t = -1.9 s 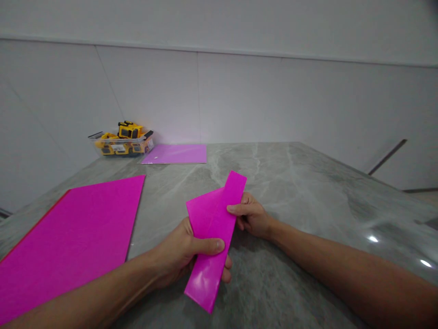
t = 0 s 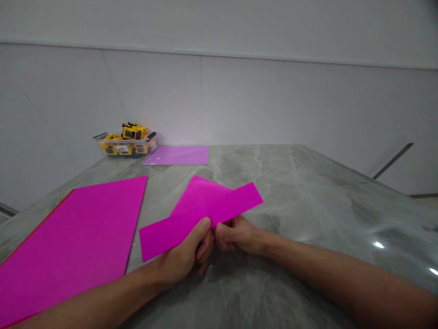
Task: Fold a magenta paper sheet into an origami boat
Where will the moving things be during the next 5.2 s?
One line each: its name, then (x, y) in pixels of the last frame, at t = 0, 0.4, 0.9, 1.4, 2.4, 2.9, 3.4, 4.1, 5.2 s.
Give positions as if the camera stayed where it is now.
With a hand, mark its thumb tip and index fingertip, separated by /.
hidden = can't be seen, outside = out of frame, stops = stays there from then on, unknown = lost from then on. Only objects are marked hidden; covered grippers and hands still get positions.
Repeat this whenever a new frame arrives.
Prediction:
folded magenta paper: (200, 212) (216, 201) (229, 195) (232, 194) (230, 196) (213, 191) (244, 198) (249, 193) (246, 198)
left hand: (207, 216)/(200, 256) (206, 211)/(195, 250) (193, 202)/(182, 238) (179, 190)/(185, 217) (212, 222)/(197, 248) (201, 209)/(186, 233) (218, 226)/(201, 255) (211, 215)/(199, 250) (222, 234)/(205, 266)
right hand: (217, 227)/(225, 246) (221, 211)/(237, 235) (228, 204)/(244, 227) (235, 199)/(251, 221) (229, 199)/(244, 217) (261, 164)/(272, 184) (215, 216)/(232, 241) (223, 208)/(240, 230) (220, 226)/(235, 241)

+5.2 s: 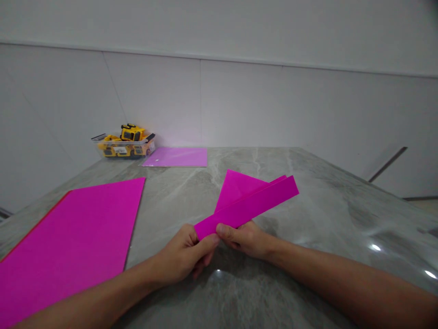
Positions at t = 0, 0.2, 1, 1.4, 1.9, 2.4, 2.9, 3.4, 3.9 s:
folded magenta paper: (245, 200) (240, 198) (221, 198) (217, 193) (238, 184) (216, 204) (206, 221) stops
left hand: (221, 237)/(203, 269) (213, 234)/(190, 265) (205, 230)/(190, 256) (199, 221)/(188, 247) (211, 218)/(207, 201) (222, 255)/(216, 197) (214, 237)/(213, 195) (194, 234)/(205, 198) (198, 235)/(207, 199)
right hand: (218, 229)/(234, 243) (224, 217)/(241, 233) (233, 201)/(247, 215) (271, 161)/(277, 183) (229, 199)/(236, 216) (204, 236)/(202, 234) (208, 227)/(210, 216) (219, 224)/(215, 201) (223, 222)/(212, 191)

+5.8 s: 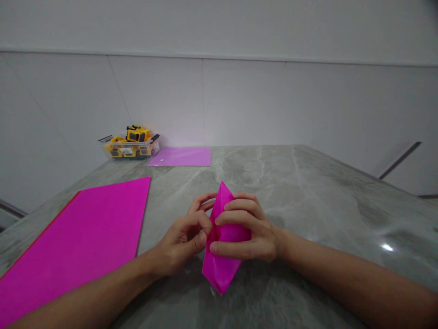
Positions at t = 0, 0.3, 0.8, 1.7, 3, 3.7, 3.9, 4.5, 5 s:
folded magenta paper: (224, 238) (225, 230) (222, 238) (222, 227) (249, 243) (235, 269) (218, 226) (222, 232) (225, 240)
left hand: (209, 237)/(207, 244) (206, 231)/(204, 238) (207, 231)/(205, 240) (204, 223)/(202, 231) (202, 216)/(210, 195) (214, 237)/(219, 245) (202, 205)/(204, 217) (213, 237)/(215, 220) (212, 232)/(220, 209)
right hand: (221, 243)/(213, 251) (227, 238)/(215, 241) (220, 250)/(213, 256) (223, 242)/(216, 244) (241, 199)/(237, 172) (224, 222)/(220, 219) (231, 202)/(223, 203) (218, 220)/(228, 227) (215, 224)/(225, 233)

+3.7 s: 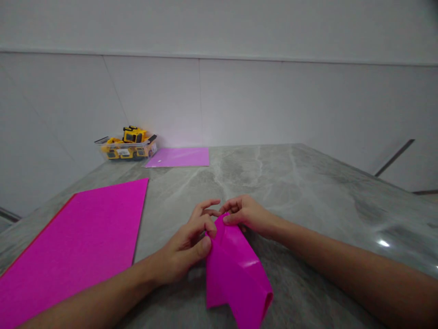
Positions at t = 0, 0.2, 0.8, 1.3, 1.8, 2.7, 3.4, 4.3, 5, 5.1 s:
folded magenta paper: (235, 270) (217, 226) (221, 232) (224, 240) (229, 252) (229, 237) (225, 236) (224, 242) (222, 255) (223, 257)
left hand: (213, 237)/(218, 246) (201, 205)/(203, 218) (212, 237)/(214, 220) (211, 233)/(218, 209) (211, 236)/(224, 224) (217, 226)/(224, 226) (216, 233)/(225, 215) (209, 216)/(216, 222) (210, 227)/(224, 211) (210, 228)/(224, 211)
right hand: (223, 222)/(219, 219) (230, 202)/(222, 203) (216, 221)/(227, 227) (214, 224)/(224, 234) (225, 223)/(240, 232) (224, 208)/(235, 216) (224, 219)/(231, 225) (221, 212)/(234, 228) (221, 218)/(222, 230) (221, 219)/(222, 231)

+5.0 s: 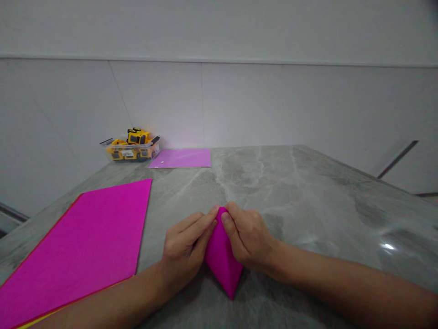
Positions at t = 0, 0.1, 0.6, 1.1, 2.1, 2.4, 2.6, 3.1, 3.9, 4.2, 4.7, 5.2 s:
folded magenta paper: (224, 252) (225, 254) (226, 257) (220, 216) (214, 219) (223, 202) (221, 204) (214, 211) (212, 217) (221, 206) (229, 226) (223, 219)
left hand: (213, 226)/(225, 210) (213, 226)/(226, 210) (212, 229)/(228, 213) (211, 208)/(202, 190) (206, 200)/(209, 211) (222, 218)/(222, 223) (217, 215)/(218, 220) (211, 207)/(211, 206) (208, 202)/(207, 215) (222, 222)/(216, 233) (221, 221)/(220, 228) (221, 222)/(221, 238)
right hand: (223, 217)/(224, 229) (223, 218)/(224, 230) (224, 220)/(223, 230) (233, 195)/(235, 209) (220, 199)/(218, 206) (230, 184)/(226, 190) (228, 190)/(225, 196) (222, 206)/(222, 215) (221, 203)/(227, 212) (227, 191)/(229, 197) (233, 215)/(246, 218) (229, 207)/(244, 213)

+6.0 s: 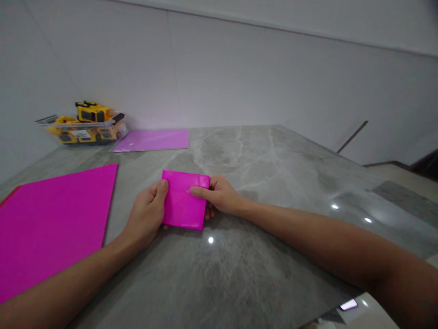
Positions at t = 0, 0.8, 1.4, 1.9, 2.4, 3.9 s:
folded magenta paper: (185, 200) (196, 193) (188, 205) (189, 191) (188, 191) (191, 205)
left hand: (172, 181)/(172, 198) (186, 201)/(168, 241) (180, 192)/(180, 214) (186, 200)/(170, 237) (186, 201)/(167, 235) (191, 207)/(194, 194)
right hand: (188, 191)/(199, 209) (205, 171)/(207, 189) (195, 185)/(201, 202) (199, 179)/(201, 195) (198, 181)/(206, 198) (197, 189)/(204, 203)

